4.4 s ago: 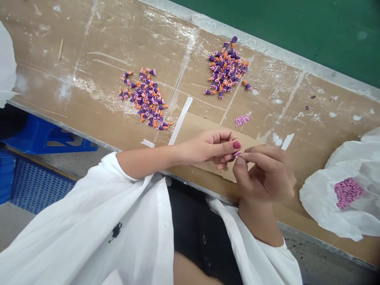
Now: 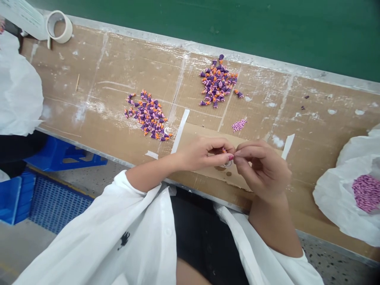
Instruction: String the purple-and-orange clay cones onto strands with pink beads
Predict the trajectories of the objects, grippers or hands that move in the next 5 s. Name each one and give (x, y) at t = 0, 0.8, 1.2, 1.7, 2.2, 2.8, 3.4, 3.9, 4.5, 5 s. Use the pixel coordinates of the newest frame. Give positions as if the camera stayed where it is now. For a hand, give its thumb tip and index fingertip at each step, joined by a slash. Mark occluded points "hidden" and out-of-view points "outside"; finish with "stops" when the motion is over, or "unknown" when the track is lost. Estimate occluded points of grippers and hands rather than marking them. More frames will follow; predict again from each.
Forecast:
purple-and-orange clay cone: (226, 152) (226, 155) (225, 146) (223, 132) (225, 137) (232, 151) (232, 160) (227, 161) (229, 164) hidden
left hand: (236, 158)/(227, 161) (230, 157)/(225, 162) (230, 161)/(223, 164) (230, 134)/(224, 130) (234, 139)/(221, 136) (241, 152)/(233, 153) (245, 161)/(234, 162) (243, 163)/(229, 163) (243, 165)/(230, 165) (219, 89)/(221, 86)
right hand: (232, 157)/(232, 160) (233, 158)/(235, 163) (234, 161)/(237, 168) (241, 162)/(244, 168) (230, 162)/(237, 168) (246, 159)/(251, 166) (236, 161)/(237, 170) (234, 164)/(235, 172) (234, 165)/(235, 173) (248, 160)/(248, 164)

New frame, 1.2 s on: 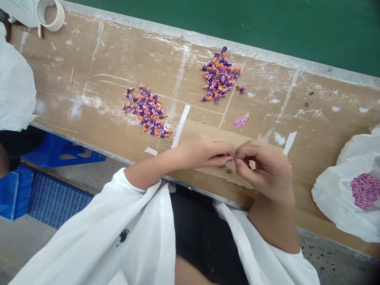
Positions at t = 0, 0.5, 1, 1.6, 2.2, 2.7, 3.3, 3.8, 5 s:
purple-and-orange clay cone: (227, 143) (226, 128) (227, 134) (234, 149) (234, 157) (229, 159) (231, 162) hidden hidden
left hand: (231, 159)/(224, 162) (233, 131)/(226, 127) (237, 137)/(223, 133) (244, 150)/(235, 150) (249, 159)/(236, 160) (247, 161)/(231, 161) (247, 163)/(231, 162) (222, 84)/(224, 80) (151, 84)/(150, 90)
right hand: (236, 158)/(238, 166) (242, 160)/(245, 165) (231, 160)/(238, 166) (248, 157)/(254, 164) (238, 159)/(239, 168) (236, 161)/(237, 170) (235, 162)/(236, 171) (250, 158)/(250, 162) (247, 129)/(243, 132)

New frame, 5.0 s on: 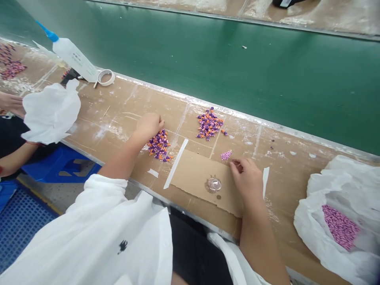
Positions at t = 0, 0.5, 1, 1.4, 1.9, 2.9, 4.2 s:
purple-and-orange clay cone: hidden hidden (214, 169) (214, 165) (215, 160) hidden (216, 166)
left hand: (163, 122)/(161, 126) (225, 152)/(214, 153) (224, 166)/(222, 165) (224, 167)/(226, 167) (227, 163)/(221, 166) (230, 170)/(219, 168) (228, 171)/(223, 175)
right hand: (232, 161)/(230, 164) (227, 159)/(227, 166) (237, 160)/(236, 164) (227, 167)/(226, 171) (229, 163)/(229, 167) (227, 167)/(225, 169) (226, 172)/(226, 177)

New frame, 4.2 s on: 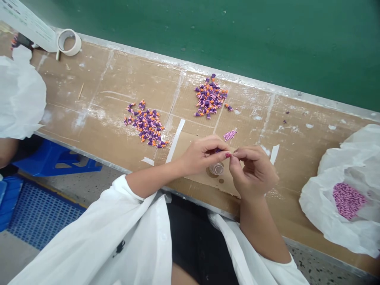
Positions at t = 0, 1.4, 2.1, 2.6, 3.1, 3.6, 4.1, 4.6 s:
purple-and-orange clay cone: (218, 150) (221, 138) (229, 157) (227, 159) (226, 153) hidden hidden hidden
left hand: (234, 156)/(227, 160) (226, 141)/(226, 136) (233, 154)/(231, 150) (232, 156)/(229, 153) (229, 153)/(229, 149) (207, 100)/(211, 89) (163, 142)/(162, 144) (165, 140)/(166, 141)
right hand: (230, 156)/(231, 163) (224, 168)/(228, 176) (233, 161)/(235, 169) (232, 161)/(231, 170) (245, 161)/(248, 163) (253, 158)/(255, 161) (241, 153)/(241, 156) (209, 137)/(207, 139)

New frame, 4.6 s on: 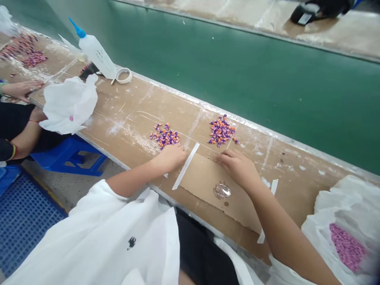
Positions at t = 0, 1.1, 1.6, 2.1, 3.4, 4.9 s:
purple-and-orange clay cone: hidden hidden hidden hidden (215, 156) (233, 173)
left hand: (181, 156)/(181, 157) (243, 184)/(244, 176) (251, 193)/(240, 183) (250, 189)/(241, 185) (218, 153)/(220, 146) (238, 169)/(236, 158)

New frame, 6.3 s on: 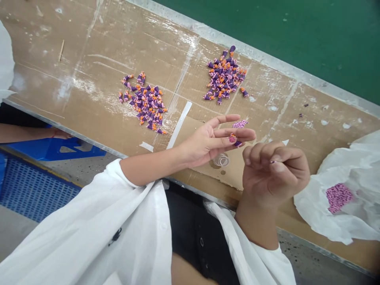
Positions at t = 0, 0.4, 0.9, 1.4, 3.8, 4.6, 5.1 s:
purple-and-orange clay cone: (236, 142) (236, 135) (242, 155) (244, 159) (240, 161) hidden hidden
left hand: (243, 137)/(241, 120) (245, 133)/(242, 122) (251, 153)/(250, 133) (250, 158)/(253, 128) (251, 166)/(256, 134) (213, 78)/(222, 71) (211, 112)/(209, 115)
right hand: (266, 157)/(270, 169) (273, 159)/(277, 170) (252, 163)/(255, 168) (244, 162)/(249, 168) (237, 164)/(243, 175) (255, 163)/(262, 172) (257, 161)/(258, 173)

